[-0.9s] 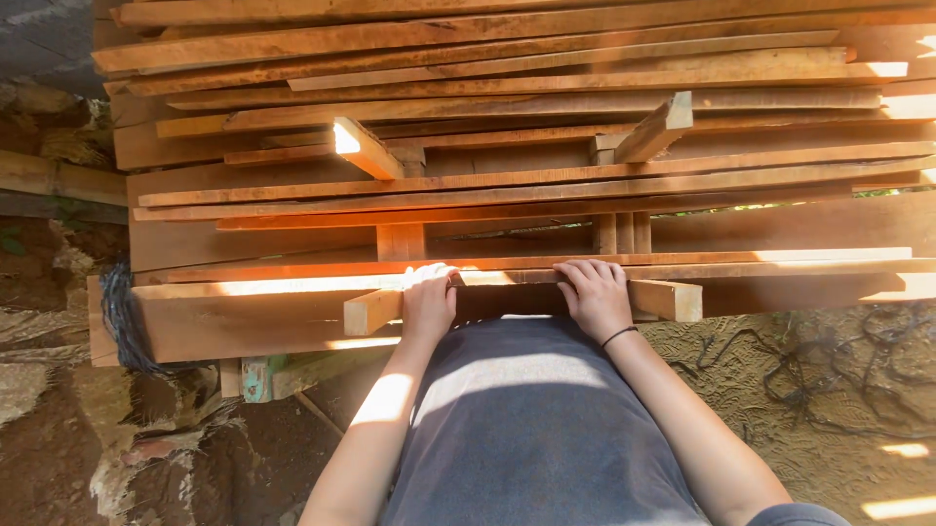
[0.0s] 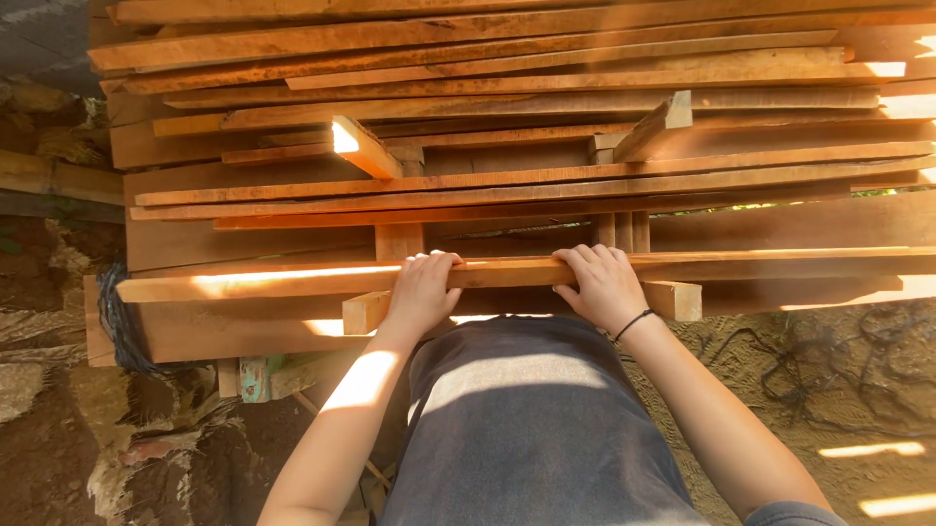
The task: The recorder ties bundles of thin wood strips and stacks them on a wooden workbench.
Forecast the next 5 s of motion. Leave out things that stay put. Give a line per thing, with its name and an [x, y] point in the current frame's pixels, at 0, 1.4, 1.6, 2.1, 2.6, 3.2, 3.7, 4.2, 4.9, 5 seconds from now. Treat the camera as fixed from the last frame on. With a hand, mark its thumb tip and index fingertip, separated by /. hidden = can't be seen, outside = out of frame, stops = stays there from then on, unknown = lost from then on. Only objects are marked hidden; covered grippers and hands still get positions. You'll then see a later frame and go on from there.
shorter orange wood strip: [532, 209] [532, 209] [532, 209] [530, 223] [537, 233] [532, 249] stops
long brown wood strip: [532, 191] [532, 191] [532, 191] [532, 191] [532, 191] [532, 191] [525, 208] [528, 229] stops
left hand: [456, 294]/[459, 262] [460, 242]/[452, 213] [465, 247]/[446, 211] [462, 241]/[443, 217] [469, 240]/[451, 225] [458, 230]/[447, 247] [467, 228]/[444, 200] [464, 230]/[452, 219] [460, 230]/[452, 238] [458, 231]/[450, 240]
right hand: [563, 291]/[563, 257] [546, 232]/[560, 207] [542, 236]/[563, 206] [545, 229]/[562, 212] [538, 233]/[557, 225] [534, 240]/[542, 234] [533, 237]/[558, 195] [537, 236]/[551, 213] [540, 235]/[550, 224] [538, 234]/[549, 228]

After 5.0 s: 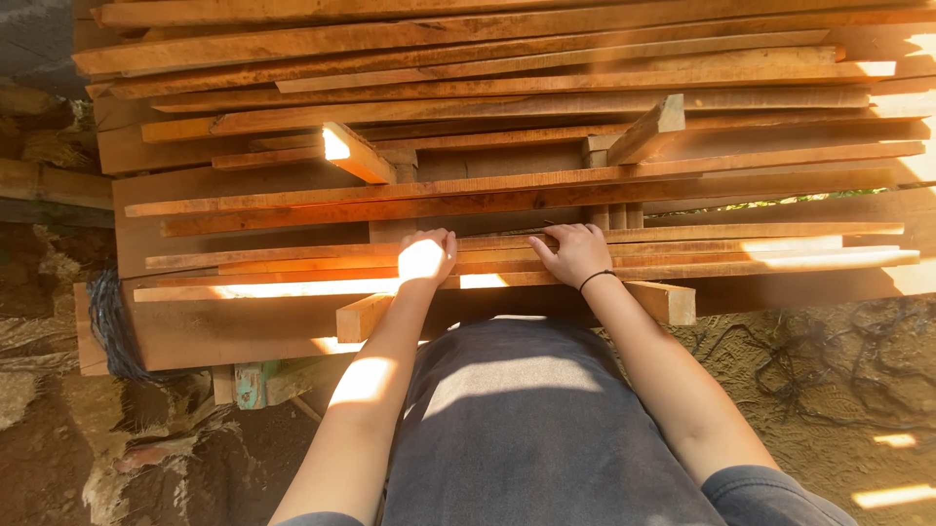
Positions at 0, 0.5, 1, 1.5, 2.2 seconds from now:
long orange wood strip: [524, 180] [524, 180] [522, 186] [517, 282] [526, 276]
left hand: [454, 236]/[446, 245] [464, 239]/[449, 211] [458, 204]/[453, 186] [451, 303]/[445, 280] [449, 291]/[453, 272]
right hand: [534, 239]/[545, 232] [534, 238]/[551, 207] [539, 198]/[545, 177] [554, 288]/[558, 267] [555, 281]/[549, 261]

